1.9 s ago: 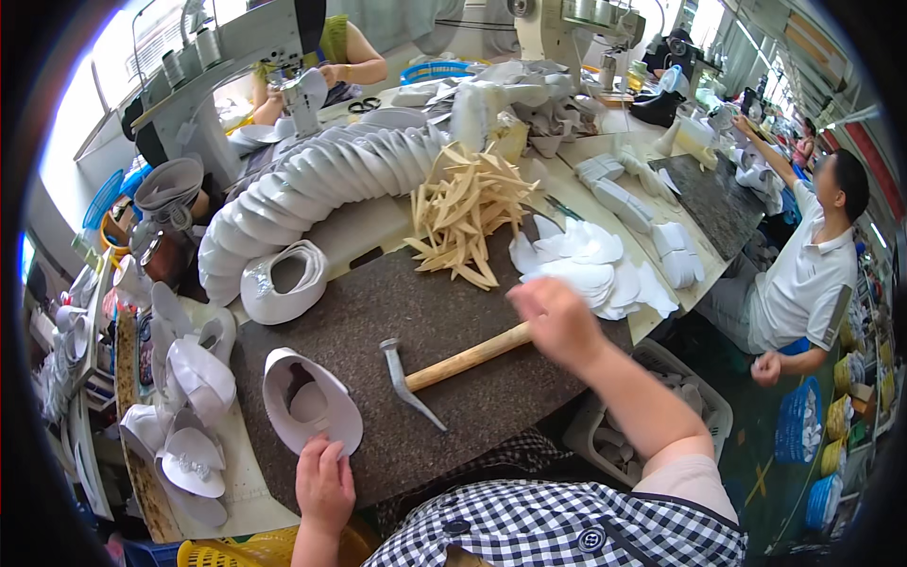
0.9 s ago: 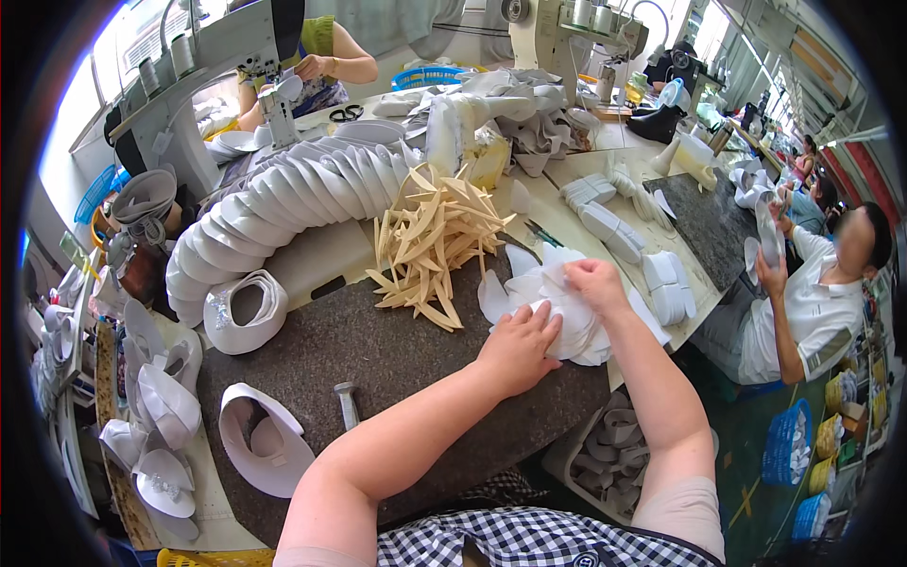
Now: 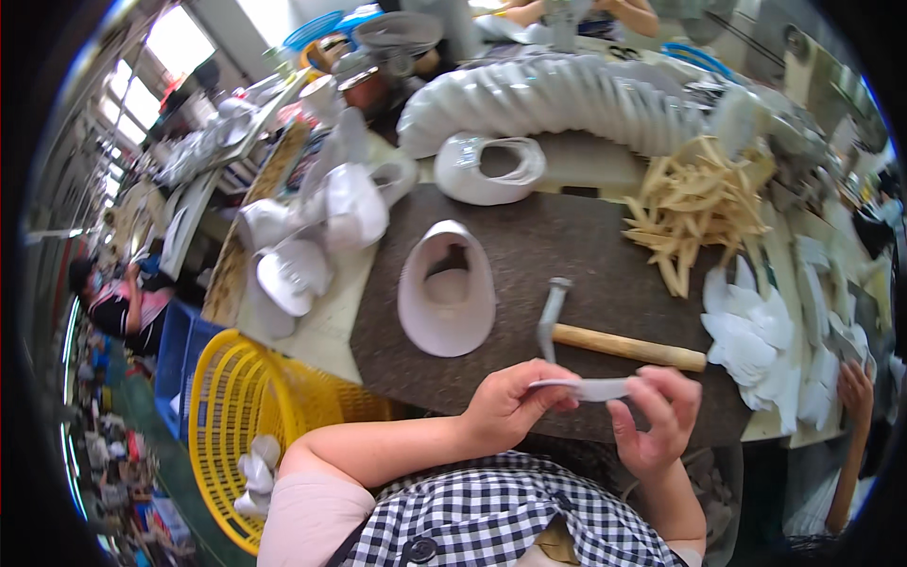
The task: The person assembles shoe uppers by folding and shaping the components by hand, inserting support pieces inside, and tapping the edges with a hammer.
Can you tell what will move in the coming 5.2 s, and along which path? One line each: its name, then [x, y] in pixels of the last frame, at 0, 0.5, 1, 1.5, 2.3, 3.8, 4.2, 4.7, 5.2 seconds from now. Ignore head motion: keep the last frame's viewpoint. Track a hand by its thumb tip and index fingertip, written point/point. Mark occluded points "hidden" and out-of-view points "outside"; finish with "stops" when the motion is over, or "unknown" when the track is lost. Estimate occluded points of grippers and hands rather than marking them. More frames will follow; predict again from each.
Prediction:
white shoe upper with sparkly bow: [446, 289] [446, 289] [454, 287] [453, 287] [450, 290] [455, 289] [413, 323] [398, 318] [408, 356]
flat white support piece: [584, 388] [451, 323] [463, 338] [461, 338] [455, 338] [454, 340] hidden hidden hidden
left hand: [564, 398]/[577, 384] [426, 350]/[425, 321] [435, 333]/[426, 305] [434, 334]/[426, 309] [411, 333]/[409, 309] [383, 326]/[378, 301] [376, 315]/[398, 311] [330, 287]/[358, 294] [435, 364]/[436, 335]
right hand: [617, 393]/[632, 375] [480, 320]/[479, 308] [486, 334]/[498, 322] [485, 335]/[496, 324] [483, 334]/[493, 318] [483, 315]/[488, 316] [451, 398]/[452, 388] [470, 367]/[465, 363] [447, 417]/[437, 412]

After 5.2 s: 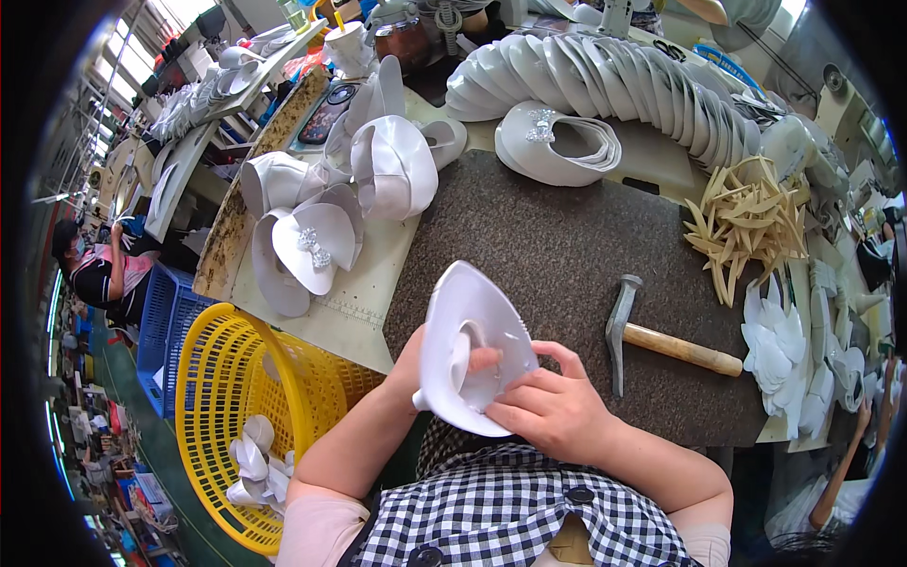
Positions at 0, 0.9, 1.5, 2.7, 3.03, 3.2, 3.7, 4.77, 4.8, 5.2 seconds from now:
white shoe upper with sparkly bow: [473, 350] [490, 360] [490, 383] [490, 378] [490, 372] [493, 373] [490, 361] [474, 327] stops
hammer with wooden handle: [666, 344] [666, 344] [666, 344] [666, 344] [666, 344] [666, 344] [666, 344] [592, 340] [593, 338] [654, 334]
left hand: [494, 357]/[490, 322] [494, 346]/[492, 341] [500, 375]/[498, 361] [503, 369]/[496, 349] [498, 366]/[494, 349] [499, 361]/[495, 353] [501, 360]/[497, 338] [483, 347]/[467, 290] [482, 347]/[468, 290] [445, 316]/[457, 278]
right hand: [507, 417]/[497, 412] [505, 457]/[505, 425] [535, 384]/[524, 358] [510, 368]/[520, 361] [516, 355]/[515, 368] [520, 358]/[525, 363] [528, 352]/[529, 361] [549, 349]/[555, 341] [550, 345]/[556, 337] [610, 328]/[620, 312]

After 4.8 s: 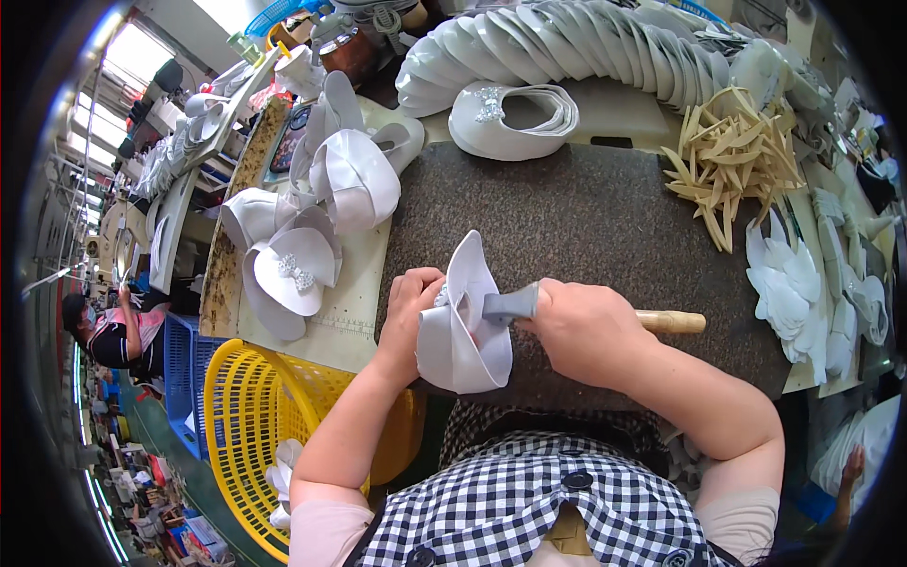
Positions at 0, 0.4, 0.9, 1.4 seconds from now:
white shoe upper with sparkly bow: [465, 319] [466, 319] [465, 323] [497, 298]
hammer with wooden handle: [581, 313] [648, 297] [678, 304] [678, 304]
left hand: [476, 339]/[452, 284] [430, 315]/[435, 274] [438, 355]/[406, 325] [433, 306]/[442, 292]
right hand: [541, 326]/[545, 317] [603, 298]/[609, 279] [548, 382]/[545, 341] [555, 352]/[549, 336]

